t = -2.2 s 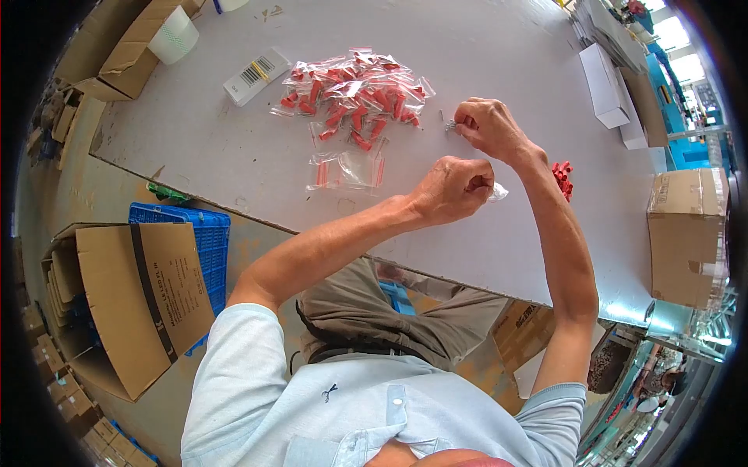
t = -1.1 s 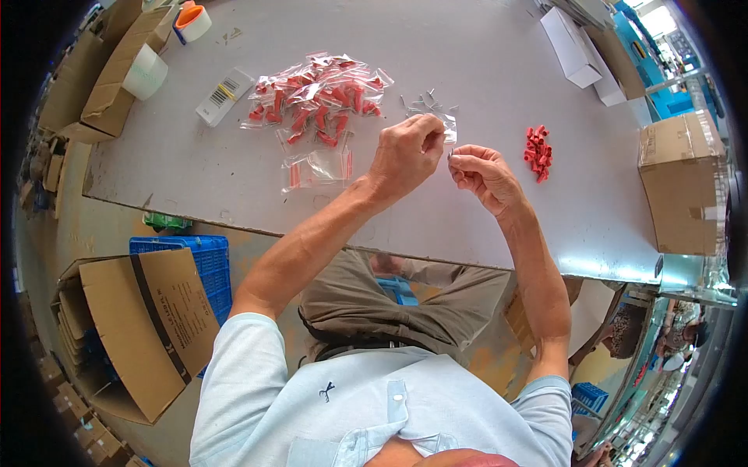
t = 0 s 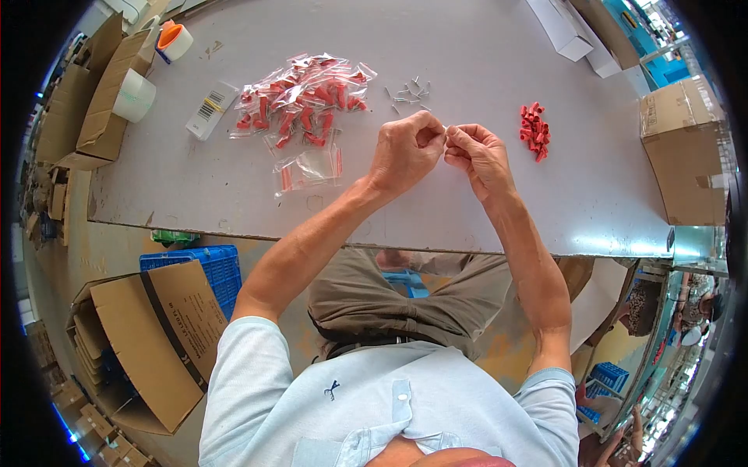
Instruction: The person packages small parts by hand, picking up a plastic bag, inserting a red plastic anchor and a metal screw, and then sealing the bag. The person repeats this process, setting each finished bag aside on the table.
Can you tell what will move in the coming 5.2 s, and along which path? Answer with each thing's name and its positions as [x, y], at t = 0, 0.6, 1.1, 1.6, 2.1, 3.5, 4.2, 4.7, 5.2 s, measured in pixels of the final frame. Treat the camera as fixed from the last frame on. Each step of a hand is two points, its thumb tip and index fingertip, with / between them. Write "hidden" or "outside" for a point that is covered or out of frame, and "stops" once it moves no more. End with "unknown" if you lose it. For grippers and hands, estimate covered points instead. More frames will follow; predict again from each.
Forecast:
small clear zip bag: [445, 135] [446, 133] [454, 146] [464, 153] [460, 153] [468, 144] [464, 137] [469, 140] [471, 148]
red plastic anchor: hidden hidden hidden [537, 149] [515, 157] [469, 143] [462, 137] hidden hidden
left hand: [441, 136]/[440, 132] [440, 132]/[437, 131] [447, 143]/[445, 143] [454, 148]/[453, 148] [451, 148]/[451, 147] [466, 142]/[464, 141] [457, 135]/[456, 134] [459, 138]/[458, 137] [467, 148]/[468, 145]
right hand: [452, 127]/[452, 131] [461, 122]/[456, 120] [473, 152]/[474, 149] [540, 153]/[547, 155] [515, 159]/[518, 159] [473, 141]/[478, 136] [481, 148]/[494, 143] [488, 151]/[483, 144] [481, 147]/[477, 142]

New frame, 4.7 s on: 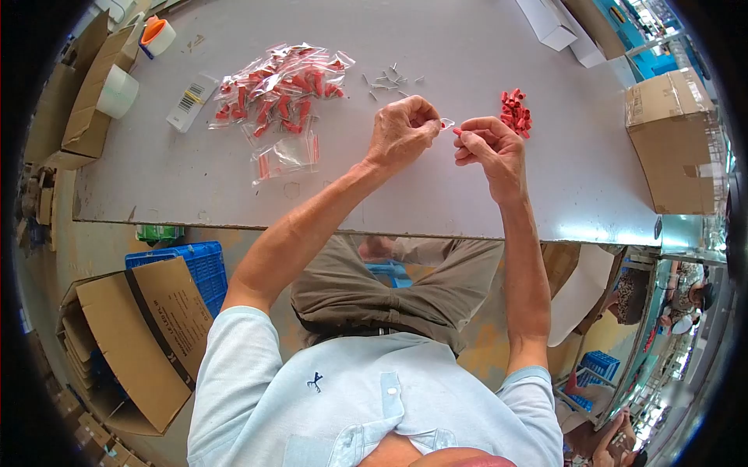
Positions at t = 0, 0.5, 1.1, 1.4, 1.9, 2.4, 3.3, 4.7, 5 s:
small clear zip bag: [446, 124] [449, 131] [449, 134] [443, 135] [452, 138] [460, 148] [453, 159] [459, 161] [462, 163]
red plastic anchor: [458, 132] [453, 130] [452, 137] [447, 136] [456, 136] [462, 146] hidden [457, 166] [459, 167]
left hand: [437, 122]/[436, 121] [445, 131]/[446, 129] [437, 127]/[437, 128] [435, 126]/[433, 127] [448, 135]/[447, 134] [454, 148]/[456, 143] [452, 147]/[447, 151] [449, 153]/[449, 150] [458, 156]/[458, 151]
right hand: [466, 133]/[461, 127] [459, 130]/[456, 125] [461, 134]/[451, 127] [464, 142]/[455, 129] [464, 143]/[465, 140] [466, 146]/[463, 140] [464, 157]/[465, 150] [471, 160]/[472, 158] [472, 155]/[468, 154]

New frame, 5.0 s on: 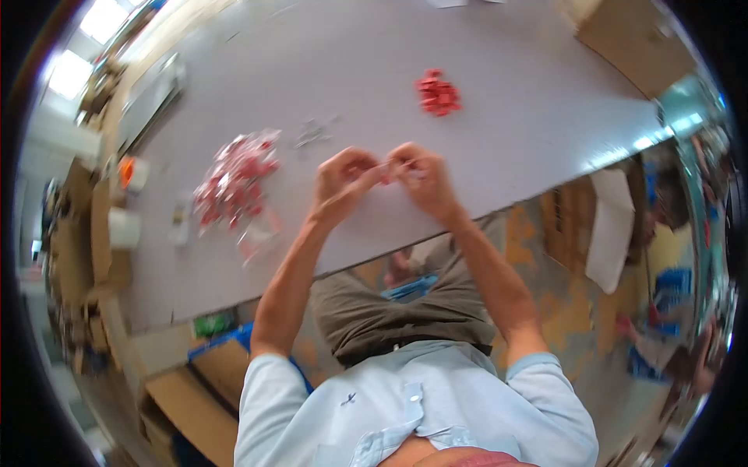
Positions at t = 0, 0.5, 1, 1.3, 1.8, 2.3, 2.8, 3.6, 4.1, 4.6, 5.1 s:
small clear zip bag: [387, 174] [383, 171] [316, 163] [220, 170] hidden hidden hidden hidden hidden hidden hidden
small clear zip bag: hidden hidden hidden hidden hidden [281, 227] [278, 223] [292, 208] [330, 185] [394, 183] [402, 150]
red plastic anchor: [386, 179] [354, 173] [320, 168] hidden hidden hidden hidden hidden hidden hidden hidden
left hand: [380, 170]/[378, 166] [370, 170]/[370, 164] [306, 159]/[310, 151] [215, 170]/[213, 161] [267, 252]/[259, 243] [273, 249]/[269, 243] [271, 246]/[265, 239] [291, 247]/[280, 227] [284, 240]/[269, 222] [364, 186]/[367, 184] [373, 146]/[372, 145]
right hand: [392, 162]/[389, 163] [385, 164]/[386, 163] [388, 154]/[386, 154] [382, 162]/[381, 162] [295, 220]/[291, 212] [280, 218]/[282, 206] [279, 208]/[286, 207] [290, 197]/[292, 192] [341, 173]/[337, 163] [403, 173]/[395, 161] [414, 153]/[421, 152]

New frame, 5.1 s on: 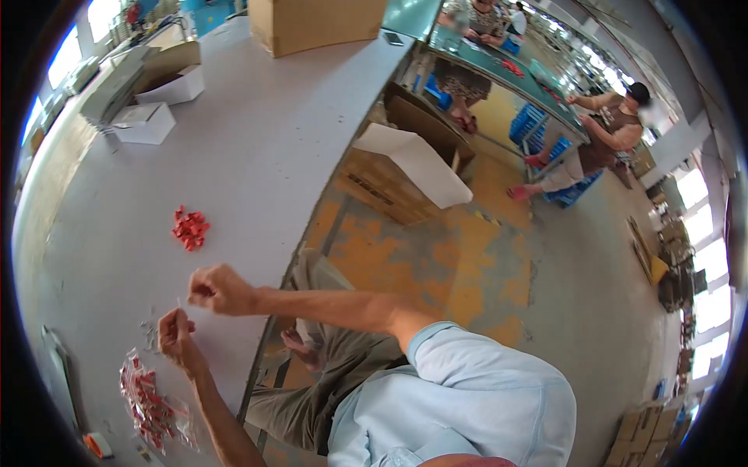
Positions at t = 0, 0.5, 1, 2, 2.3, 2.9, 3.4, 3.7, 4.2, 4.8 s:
small clear zip bag: [186, 306] [188, 313] [191, 309] [184, 303] [181, 301] [186, 302] [191, 311] [184, 311] [189, 311] [184, 333]
left hand: [179, 312]/[179, 311] [186, 308]/[188, 317] [188, 311]/[189, 309] [191, 310]/[189, 312] [187, 310]/[186, 311] [182, 312]/[183, 315] [179, 312]/[179, 310] [180, 316]/[181, 313] [179, 326]/[181, 323] [178, 339]/[177, 336]
right hand: [195, 299]/[199, 293] [189, 309]/[192, 302] [199, 296]/[192, 293] [194, 301]/[194, 305] [195, 301]/[194, 300] [193, 306]/[195, 300] [189, 297]/[188, 290] [188, 302]/[187, 294] [176, 287]/[175, 287] [141, 326]/[132, 328]

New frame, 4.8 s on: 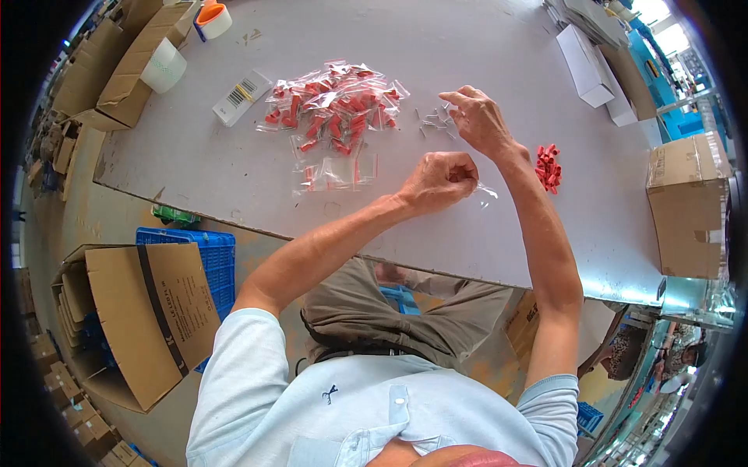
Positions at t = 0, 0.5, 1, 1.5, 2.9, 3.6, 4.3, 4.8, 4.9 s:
small clear zip bag: [485, 195] [484, 196] [482, 185] [462, 157] [472, 167] [470, 167] [476, 169] [469, 179] [473, 184]
small metal screws: hidden [446, 126] [460, 125] [480, 137] [470, 170] hidden hidden hidden hidden
left hand: [471, 184]/[473, 181] [471, 185]/[473, 183] [469, 176]/[469, 175] [454, 154]/[454, 152] [464, 168]/[461, 166] [463, 166]/[462, 166] [470, 165]/[467, 166] [467, 175]/[466, 174] [466, 172]/[465, 170]
right hand: [453, 112]/[444, 97] [457, 126]/[450, 122] [463, 128]/[460, 123] [487, 140]/[482, 139] [478, 166]/[477, 167] [477, 163]/[476, 163] [494, 159]/[488, 153] [479, 181]/[479, 179] [483, 187]/[483, 184]

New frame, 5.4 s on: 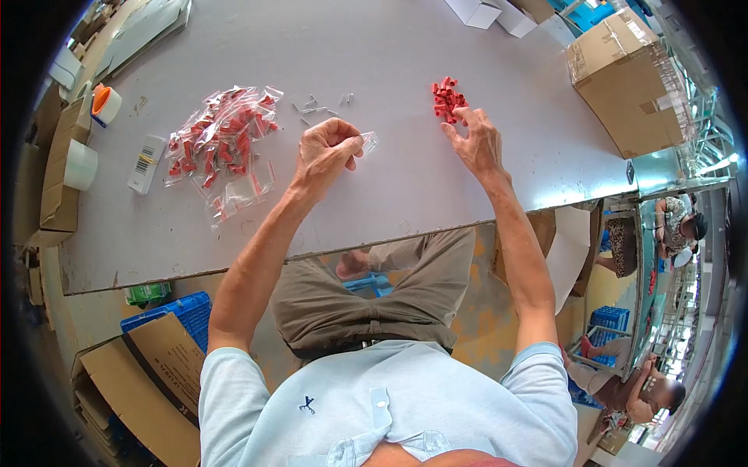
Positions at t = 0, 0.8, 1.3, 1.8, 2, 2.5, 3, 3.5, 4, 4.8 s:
small clear zip bag: [367, 142] [364, 139] [365, 140] [364, 141] [370, 141] [371, 146] [365, 151] [381, 160] stops
red plastic anchor: [451, 119] [381, 142] [366, 135] [365, 137] [368, 140] [368, 143] [367, 147] [381, 159] stops
left hand: [361, 138]/[361, 138] [355, 137]/[355, 136] [361, 138]/[360, 137] [358, 138]/[358, 137] [358, 139]/[360, 136] [363, 142]/[365, 141] [362, 141]/[363, 142] [370, 136]/[369, 134] [373, 156]/[374, 151] [373, 154]/[373, 150]
right hand: [448, 124]/[456, 113] [390, 137]/[384, 137] [375, 132]/[369, 130] [373, 138]/[369, 136] [370, 138]/[372, 134] [372, 138]/[371, 137] [378, 142]/[380, 136] [389, 145]/[391, 148] stops

